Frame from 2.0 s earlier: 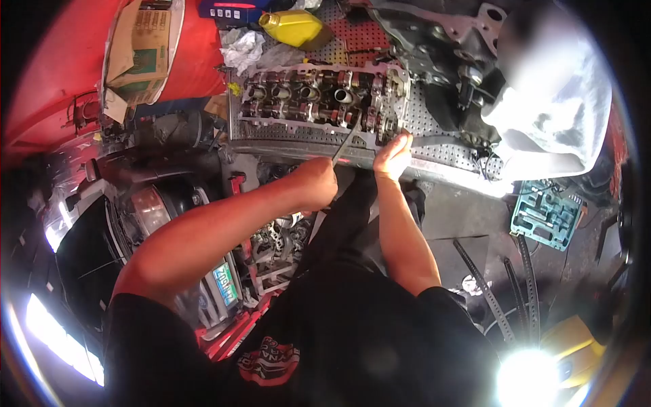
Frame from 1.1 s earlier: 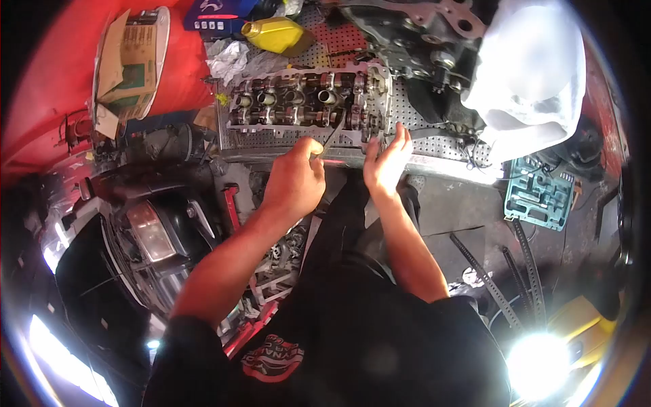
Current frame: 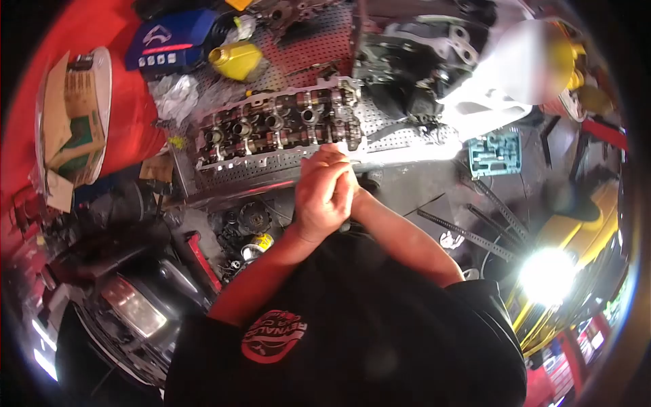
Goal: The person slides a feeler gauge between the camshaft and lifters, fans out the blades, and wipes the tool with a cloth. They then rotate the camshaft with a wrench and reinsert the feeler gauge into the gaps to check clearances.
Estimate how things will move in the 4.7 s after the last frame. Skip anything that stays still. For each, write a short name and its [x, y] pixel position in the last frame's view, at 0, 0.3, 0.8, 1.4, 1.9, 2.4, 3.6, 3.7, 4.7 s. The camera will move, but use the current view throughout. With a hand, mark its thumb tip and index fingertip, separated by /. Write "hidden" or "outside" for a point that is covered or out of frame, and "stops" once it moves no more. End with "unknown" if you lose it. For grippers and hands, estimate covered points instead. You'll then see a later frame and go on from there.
steel combination wrench: [328, 140] [323, 141] [271, 188] [292, 171] hidden hidden [183, 155] stops
metal feeler gauge: hidden hidden hidden hidden hidden hidden [204, 168] [204, 168] [207, 191]
left hand: [344, 172]/[346, 165] [351, 180]/[355, 172] [353, 213]/[338, 189] [320, 179]/[310, 169] [337, 85]/[321, 81] [364, 167]/[346, 156] [177, 176]/[178, 174] [176, 178]/[171, 179] [202, 194]/[197, 178]
right hand: [305, 174]/[308, 167] [307, 183]/[309, 172] [312, 207]/[315, 194] [293, 177]/[298, 164] [309, 106]/[315, 91] [315, 144]/[324, 141] [377, 213]/[380, 206] [361, 208]/[364, 203] [225, 179]/[233, 170]

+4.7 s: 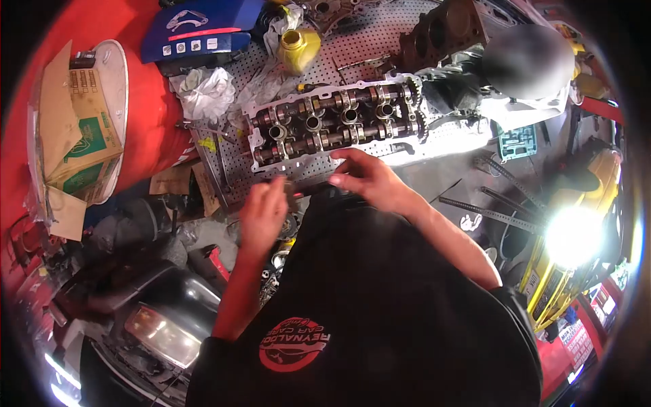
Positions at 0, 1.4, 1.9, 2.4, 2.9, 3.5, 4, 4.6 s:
metal feeler gauge: [288, 193] hidden [323, 69] [370, 82] [370, 83] [369, 74] [324, 122] [335, 117]
left hand: [281, 197]/[279, 178] [335, 111]/[335, 115] [312, 58]/[326, 64] [363, 97]/[360, 100] [363, 99]/[359, 102] [365, 67]/[364, 73] [308, 126]/[319, 113] [330, 105]/[328, 108]
right hand: [335, 175]/[335, 165] [418, 165]/[413, 166] [428, 163]/[422, 163] [433, 162]/[426, 163] [430, 158]/[424, 159] [423, 156]/[421, 153] [375, 137]/[369, 134] [438, 235]/[445, 229]

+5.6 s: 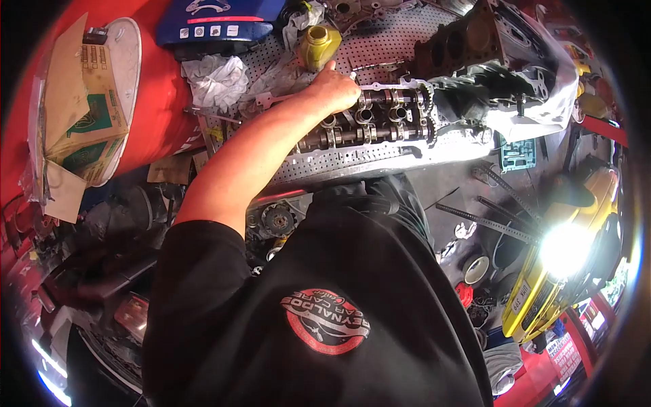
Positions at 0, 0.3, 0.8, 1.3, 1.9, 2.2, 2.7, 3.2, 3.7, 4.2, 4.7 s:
metal feeler gauge: [350, 112] [350, 116] [353, 112] [371, 156] [438, 208] [467, 234] [471, 214] [499, 219] [527, 227] [537, 228] [538, 232]
left hand: [344, 98]/[341, 103] [344, 102]/[342, 107] [345, 93]/[343, 99] [358, 155]/[372, 140] [442, 218]/[438, 212] [464, 237]/[466, 233] [469, 227]/[464, 221] [501, 224]/[496, 215] [527, 232]/[526, 226] [534, 234]/[535, 231] [536, 235]/[536, 231]
right hand: [423, 250]/[424, 248] [422, 251]/[423, 249] [423, 250]/[423, 249] [436, 218]/[436, 213] [454, 211]/[437, 208] [466, 212]/[456, 211] [480, 197]/[469, 197] [505, 210]/[502, 205] [536, 211]/[530, 215] [539, 226]/[539, 214] [545, 220]/[541, 218]

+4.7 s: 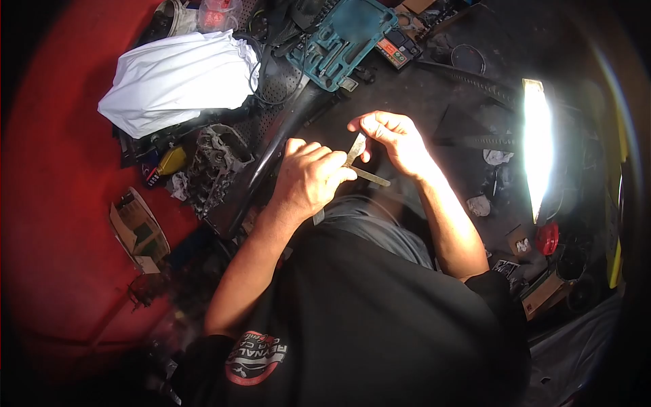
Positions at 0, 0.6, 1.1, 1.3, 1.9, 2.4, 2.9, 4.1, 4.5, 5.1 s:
metal feeler gauge: [351, 163] [277, 172] [207, 201] [195, 203] [179, 198] [189, 181] [195, 177] hidden hidden [183, 162]
left hand: [349, 172]/[340, 167] [279, 179]/[270, 183] [211, 210]/[205, 206] [201, 210]/[194, 209] [179, 204]/[178, 201] [187, 189]/[187, 189] [193, 187]/[193, 186] [181, 183]/[182, 185] [190, 185]/[192, 185] [183, 174]/[183, 176]
right hand: [366, 122]/[352, 128] [275, 144]/[276, 152] [201, 185]/[207, 188] [188, 193]/[195, 194] [212, 188]/[221, 186] [248, 186]/[256, 184] [245, 180]/[253, 177] [244, 165]/[254, 164] stops

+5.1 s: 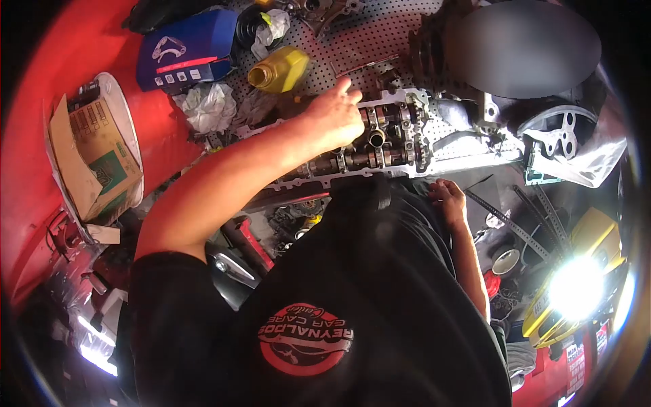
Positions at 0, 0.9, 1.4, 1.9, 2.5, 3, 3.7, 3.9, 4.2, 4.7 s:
metal feeler gauge: [362, 110] [378, 118] [376, 121] [375, 120] [326, 146] [311, 156] [317, 132] [306, 145] [326, 189] [467, 243]
left hand: [343, 129]/[334, 128] [352, 138]/[345, 133] [358, 136]/[352, 132] [356, 135]/[349, 133] [309, 154]/[322, 141] [299, 151]/[305, 150] [299, 137]/[295, 138] [287, 152]/[298, 139] [320, 189]/[317, 169] [456, 250]/[463, 231]
right hand: [440, 182]/[436, 181] [442, 177]/[437, 177] [447, 179]/[441, 178] [447, 177]/[440, 177] [441, 182]/[438, 180] [434, 202]/[433, 197] [438, 216]/[438, 213] [425, 221]/[425, 215] [359, 226]/[361, 208] [476, 252]/[469, 245]

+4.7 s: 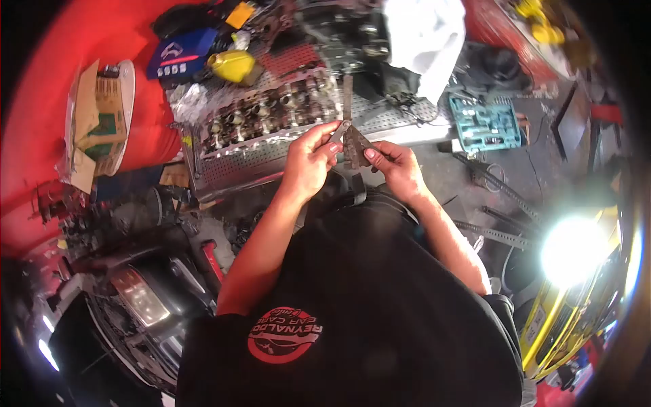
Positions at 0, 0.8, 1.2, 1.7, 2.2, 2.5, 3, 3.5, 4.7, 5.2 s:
metal feeler gauge: [352, 140] [457, 194] [500, 214] [524, 223] [522, 221] [521, 222] [521, 225] [513, 235] [528, 234] [516, 222]
left hand: [338, 146]/[340, 125] [448, 156]/[446, 147] [505, 185]/[501, 185] [531, 206]/[530, 205] [525, 199]/[523, 192] [524, 214]/[532, 179] [534, 204]/[540, 197] [514, 217]/[515, 208] [535, 216]/[534, 216] [526, 193]/[522, 188]
right hand: [368, 151]/[363, 153] [478, 196]/[471, 194] [511, 208]/[506, 208] [528, 219]/[525, 217] [529, 222]/[525, 213] [524, 220]/[521, 214] [524, 217]/[515, 208] [525, 220]/[517, 216] [535, 228]/[529, 224] [529, 214]/[526, 215]

